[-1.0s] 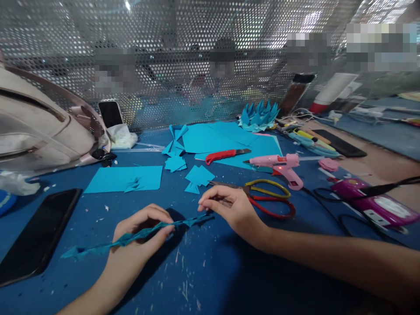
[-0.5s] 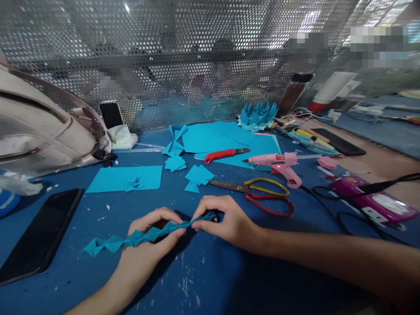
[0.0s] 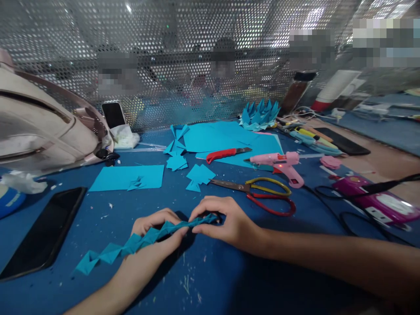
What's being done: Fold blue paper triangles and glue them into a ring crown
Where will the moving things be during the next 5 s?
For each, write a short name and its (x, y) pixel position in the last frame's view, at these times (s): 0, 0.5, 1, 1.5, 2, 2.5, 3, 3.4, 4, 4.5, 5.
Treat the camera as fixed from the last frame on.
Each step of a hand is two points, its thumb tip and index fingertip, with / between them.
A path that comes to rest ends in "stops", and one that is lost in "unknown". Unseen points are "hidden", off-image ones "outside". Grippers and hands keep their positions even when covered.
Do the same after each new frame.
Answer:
chain of folded blue paper triangles: (148, 236) (148, 236) (148, 238) (143, 237) (138, 227) (139, 229) (139, 230) (140, 232) (168, 190) (164, 194) (164, 230)
left hand: (186, 224)/(183, 236) (185, 224)/(183, 235) (187, 226)/(184, 232) (184, 229)/(180, 241) (174, 216)/(170, 226) (173, 218)/(171, 227) (175, 222)/(173, 229) (178, 222)/(175, 230) (138, 182)/(130, 210) (126, 173)/(131, 169) (106, 176)/(112, 181)
right hand: (191, 231)/(190, 224) (191, 228)/(197, 230) (188, 229)/(196, 232) (192, 230)/(196, 233) (196, 214)/(200, 224) (196, 214)/(199, 222) (196, 214)/(196, 220) (194, 217)/(200, 225) (200, 199)/(205, 203) (194, 219)/(199, 223) (193, 222)/(190, 219)

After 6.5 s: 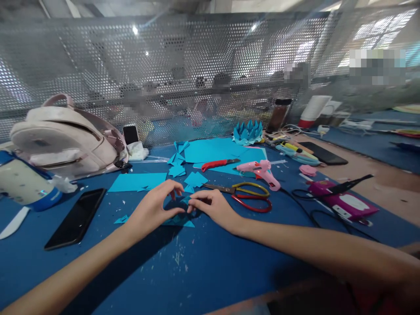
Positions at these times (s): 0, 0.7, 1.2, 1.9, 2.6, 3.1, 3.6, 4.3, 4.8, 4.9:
folded blue paper triangle: (186, 202) (189, 199) (192, 199) (192, 208) (192, 208) (195, 209) stops
left hand: (184, 205)/(185, 195) (185, 208)/(184, 206) (186, 199)/(185, 204) (187, 202)/(188, 202) (191, 202)/(191, 201) (190, 199)/(189, 198) (189, 202)/(189, 205) (190, 203)/(187, 209) (190, 202)/(190, 206) (191, 203)/(189, 205)
right hand: (188, 201)/(190, 212) (190, 196)/(193, 196) (190, 194)/(194, 195) (192, 202)/(193, 203) (191, 205)/(194, 207) (192, 199)/(195, 201) (193, 201)/(195, 204) stops

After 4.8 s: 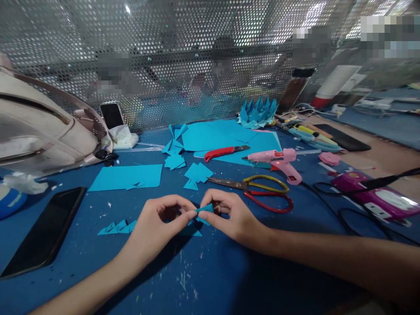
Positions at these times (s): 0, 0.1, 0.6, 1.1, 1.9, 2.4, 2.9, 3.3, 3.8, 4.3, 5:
chain of folded blue paper triangles: (129, 228) (129, 228) (129, 228) (129, 228) (129, 228) (129, 228) (129, 228) (129, 228) (129, 228) (127, 228) (124, 244)
folded blue paper triangle: (204, 213) (204, 213) (193, 198) (193, 199) (199, 213) (199, 216) (198, 217) (195, 215) (197, 215) (201, 205) (199, 204)
left hand: (197, 211)/(197, 215) (198, 213)/(196, 214) (185, 196)/(179, 201) (186, 198)/(180, 202) (194, 212)/(192, 212) (194, 214)/(192, 215) (192, 211)/(188, 219) (190, 205)/(192, 217) (189, 211)/(189, 225) (191, 233)/(187, 228) (187, 240)/(185, 227)
right hand: (197, 212)/(203, 214) (197, 213)/(202, 214) (204, 197)/(205, 207) (199, 205)/(204, 207) (200, 205)/(203, 206) (200, 211)/(199, 213) (195, 222)/(193, 215) (196, 216)/(197, 215) (193, 217)/(196, 217) (198, 205)/(201, 204) (200, 205)/(201, 204)

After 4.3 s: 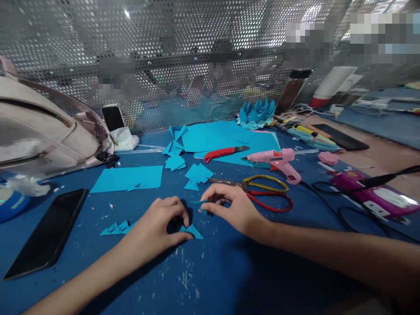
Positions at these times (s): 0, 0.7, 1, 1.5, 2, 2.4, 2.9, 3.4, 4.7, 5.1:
chain of folded blue paper triangles: (129, 228) (126, 244) (126, 242) (122, 238) (122, 238) (122, 236) (122, 235) (123, 234) (126, 228) (126, 227)
folded blue paper triangle: (201, 206) (199, 204) (199, 203) (197, 221) (196, 222) (195, 225) (194, 228) (197, 227) (195, 231) (196, 233)
left hand: (192, 233)/(188, 228) (188, 241)/(185, 227) (183, 234)/(183, 234) (181, 225)/(180, 227) (182, 227)/(181, 227) (184, 228)/(181, 227) (184, 226)/(182, 229) (184, 224)/(183, 231) (181, 217)/(183, 229) (183, 221)/(183, 232)
right hand: (199, 205)/(202, 204) (201, 205)/(202, 204) (201, 205)/(202, 206) (202, 220)/(206, 222) (201, 222)/(204, 224) (198, 227)/(203, 227) (196, 228)/(201, 228) (194, 223)/(198, 226) (193, 227)/(197, 230) (195, 222)/(190, 226)

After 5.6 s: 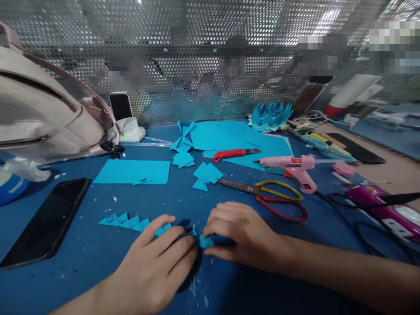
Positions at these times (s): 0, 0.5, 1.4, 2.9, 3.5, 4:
chain of folded blue paper triangles: (146, 225) (146, 222) (149, 222) (150, 222) (160, 226) (141, 223)
left hand: (190, 256)/(198, 252) (197, 243)/(199, 246) (197, 247)/(200, 248) (204, 251)/(204, 250) (203, 272)/(215, 260) (199, 236)/(200, 229)
right hand: (204, 253)/(205, 237) (207, 238)/(207, 239) (209, 241)/(215, 244) (213, 254)/(212, 247) (226, 254)/(224, 251) (211, 249)/(226, 247)

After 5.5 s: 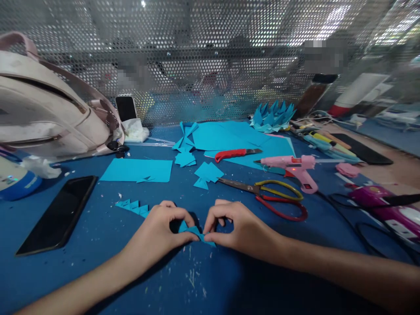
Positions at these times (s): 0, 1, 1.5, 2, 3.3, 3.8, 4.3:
chain of folded blue paper triangles: (146, 211) (146, 212) (148, 214) (145, 219) (145, 224) (141, 225) (135, 232)
folded blue paper triangle: (207, 240) (205, 233) (205, 235) hidden (213, 227) (225, 217) (225, 217)
left hand: (193, 236)/(193, 231) (193, 231)/(195, 230) (196, 226)/(197, 237) (193, 229)/(202, 235) (194, 237)/(203, 241) (194, 237)/(204, 243) (192, 234)/(205, 233)
right hand: (205, 238)/(207, 236) (205, 232)/(207, 234) (206, 230)/(211, 235) (207, 237)/(211, 236) (211, 230)/(213, 228) (289, 207)/(282, 208) (290, 181)/(294, 183)

